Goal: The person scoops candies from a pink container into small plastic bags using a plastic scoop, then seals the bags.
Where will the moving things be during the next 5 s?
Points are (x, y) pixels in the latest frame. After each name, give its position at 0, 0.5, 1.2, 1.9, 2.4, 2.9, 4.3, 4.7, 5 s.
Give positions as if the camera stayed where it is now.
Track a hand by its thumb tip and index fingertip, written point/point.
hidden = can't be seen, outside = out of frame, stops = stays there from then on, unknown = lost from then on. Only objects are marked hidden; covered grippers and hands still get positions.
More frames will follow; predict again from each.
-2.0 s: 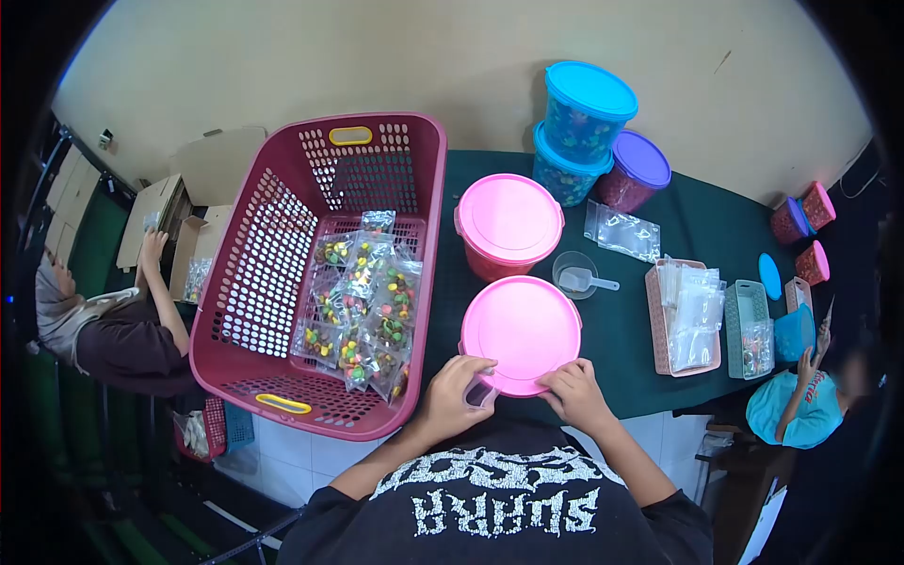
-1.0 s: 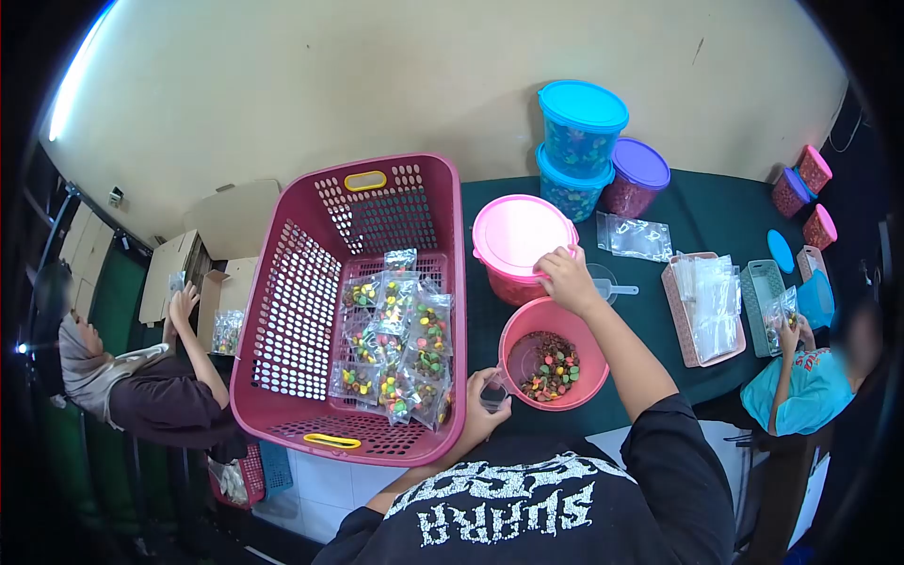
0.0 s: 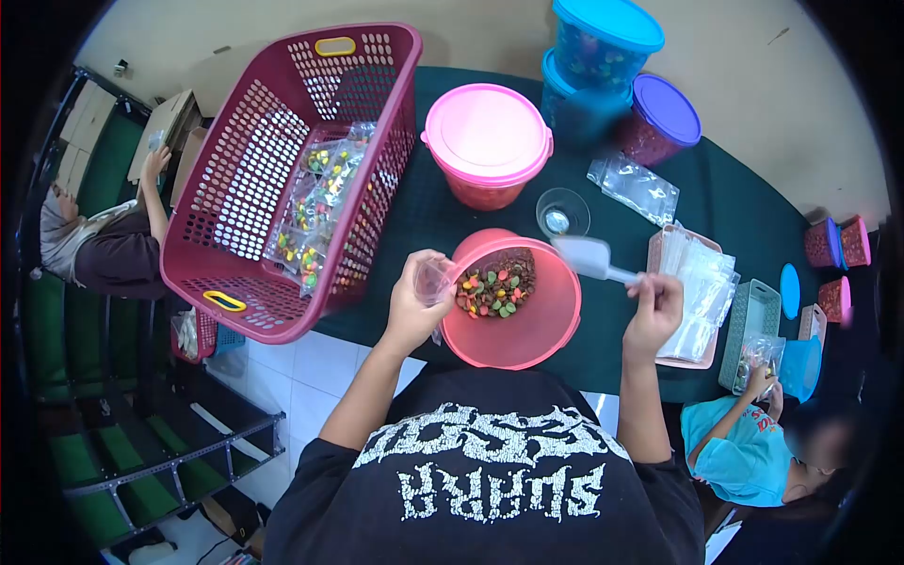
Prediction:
pink candy container: (510, 301) (538, 301) (553, 308) (564, 309) (560, 310) (519, 283) (538, 305) stops
clear plastic scoop: (596, 261) (590, 289) (575, 304) (577, 326) (576, 322) (614, 332) (639, 439) (579, 421) (593, 420)
small clear zip bag: (431, 290) (465, 277) (490, 295) (511, 302) (491, 303) (440, 314) (512, 361) (511, 377) (507, 361)
left hand: (454, 291)/(441, 258) (486, 282)/(478, 248) (507, 298)/(502, 263) (523, 307)/(522, 272) (511, 309)/(503, 274) (454, 296)/(437, 267) (541, 385)/(559, 335) (535, 407)/(557, 366) (523, 384)/(544, 347)
right hand: (641, 279)/(647, 277) (579, 318)/(583, 307) (578, 330)/(570, 321) (563, 342)/(569, 338) (555, 323)/(561, 325) (612, 303)/(613, 304) (606, 344)/(612, 333) (560, 381)/(551, 376) (590, 358)/(592, 352)

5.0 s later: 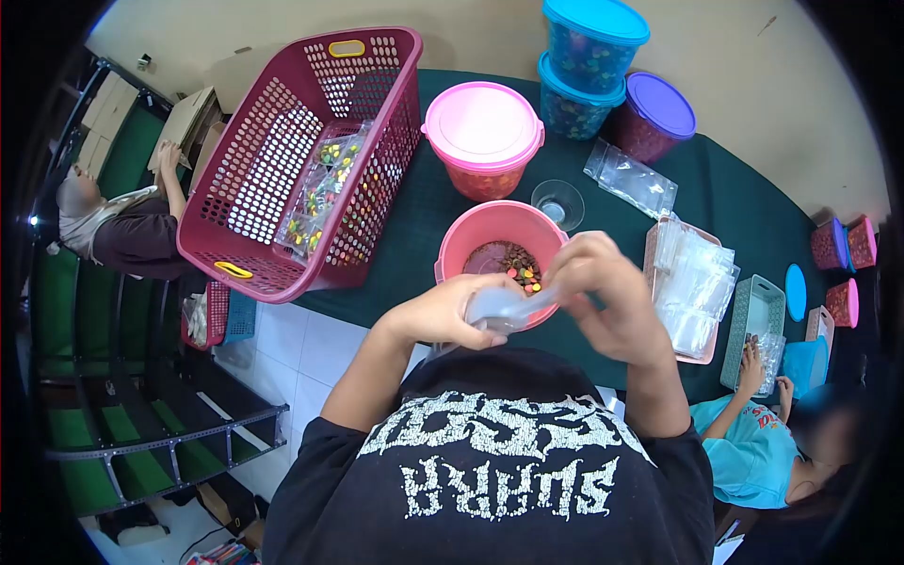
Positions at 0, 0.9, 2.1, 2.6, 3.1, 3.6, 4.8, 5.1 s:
pink candy container: (501, 257) (533, 277) (551, 280) (532, 261) (524, 268) stops
clear plastic scoop: (514, 305) (540, 260) (517, 299) (534, 268) (557, 269) (549, 284) (586, 243) (546, 276)
small clear zip bag: (483, 321) (460, 268) (488, 280) (452, 283) (449, 282) (459, 293) (465, 296) (429, 297)
left hand: (498, 344)/(520, 310) (475, 271)/(471, 246) (507, 284)/(502, 254) (474, 272)/(464, 247) (467, 291)/(449, 251) (506, 316)/(505, 262) (492, 304)/(500, 270) (455, 277)/(436, 255)
right hand: (558, 310)/(554, 296) (561, 288)/(559, 277) (537, 316)/(542, 312) (585, 283)/(586, 283) (615, 272)/(619, 271) (607, 270)/(619, 267) (644, 235)/(653, 230) (562, 287)/(564, 279)

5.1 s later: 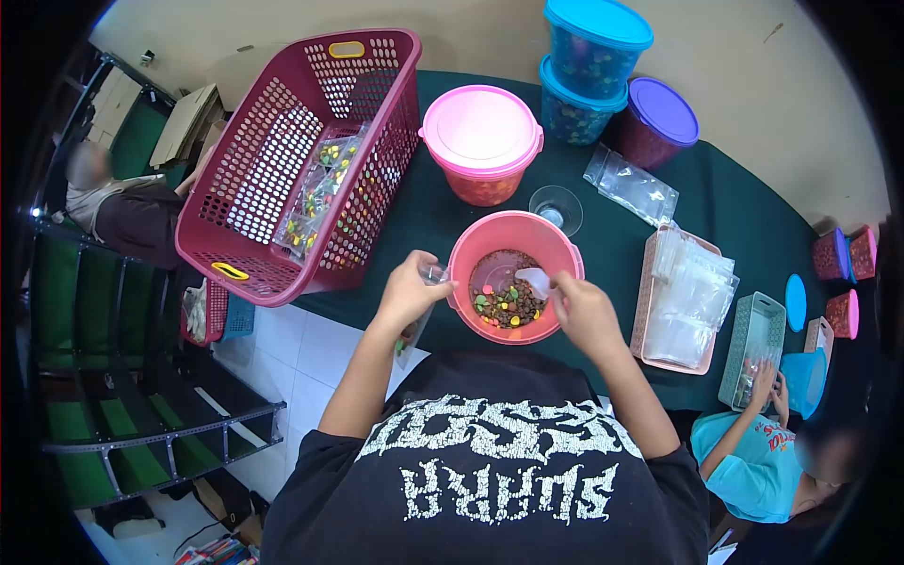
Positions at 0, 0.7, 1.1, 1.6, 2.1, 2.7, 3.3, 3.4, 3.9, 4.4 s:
pink candy container: (514, 278) (530, 293) (531, 293) (531, 291) (527, 290) (513, 276) (509, 298) stops
clear plastic scoop: (540, 284) (514, 313) (519, 309) (521, 315) (514, 279) (531, 279) (529, 292) (524, 309) (614, 185) (568, 221)
small clear zip bag: (422, 302) (458, 277) (469, 279) (473, 282) (460, 280) (432, 296) (471, 331) (467, 344) (447, 308) (418, 314)
left hand: (449, 283)/(430, 260) (477, 282)/(468, 255) (489, 287)/(482, 260) (492, 290)/(485, 260) (485, 286)/(475, 258) (458, 284)/(443, 259) (507, 335)/(511, 285) (505, 359)/(523, 314) (454, 270)/(450, 244) (426, 285)/(415, 258)
right hand: (555, 296)/(558, 287) (543, 330)/(532, 322) (548, 328)/(542, 321) (540, 332)/(545, 326) (550, 298)/(555, 297) (590, 287)/(593, 286) (586, 266)/(591, 259) (566, 292)/(571, 279) (669, 189)/(676, 186) (589, 234)/(595, 231)

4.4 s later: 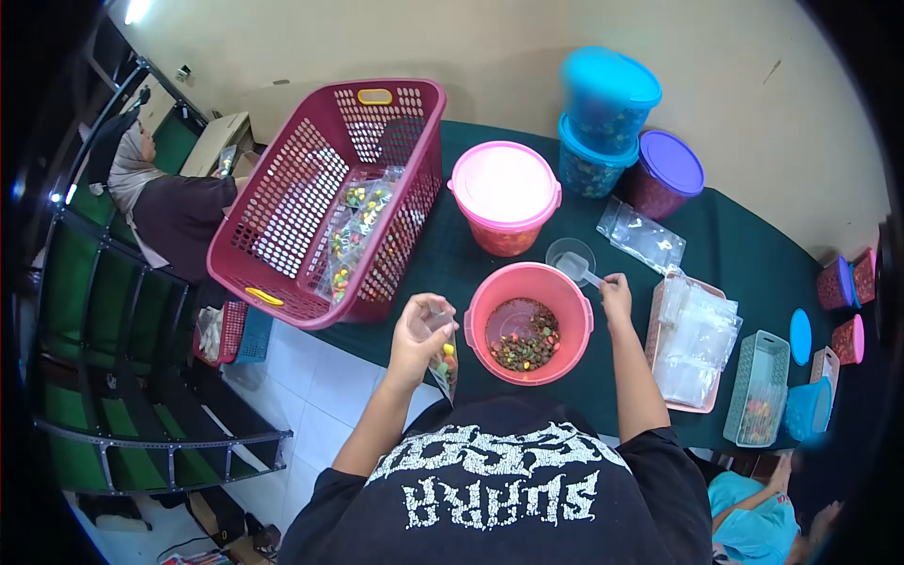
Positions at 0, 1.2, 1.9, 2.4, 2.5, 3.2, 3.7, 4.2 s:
round pink lid: (504, 181) (534, 306) (529, 320) stops
small clear zip bag: (442, 353) (414, 334) (462, 349) (517, 354) (518, 357) (529, 364) (535, 360) (539, 364)
left hand: (451, 328)/(441, 302) (428, 314)/(418, 287) (476, 362)/(473, 307) (516, 360)/(508, 337) (519, 358)/(510, 343) (526, 361)/(521, 352) (534, 356)/(528, 349) (536, 366)/(529, 358)
right hand: (600, 283)/(605, 281) (557, 368)/(557, 361) (514, 374)/(521, 345) (521, 357)/(523, 339) (532, 351)/(536, 339) (532, 363)/(540, 354) (540, 354)/(546, 349) (553, 358)/(560, 353)

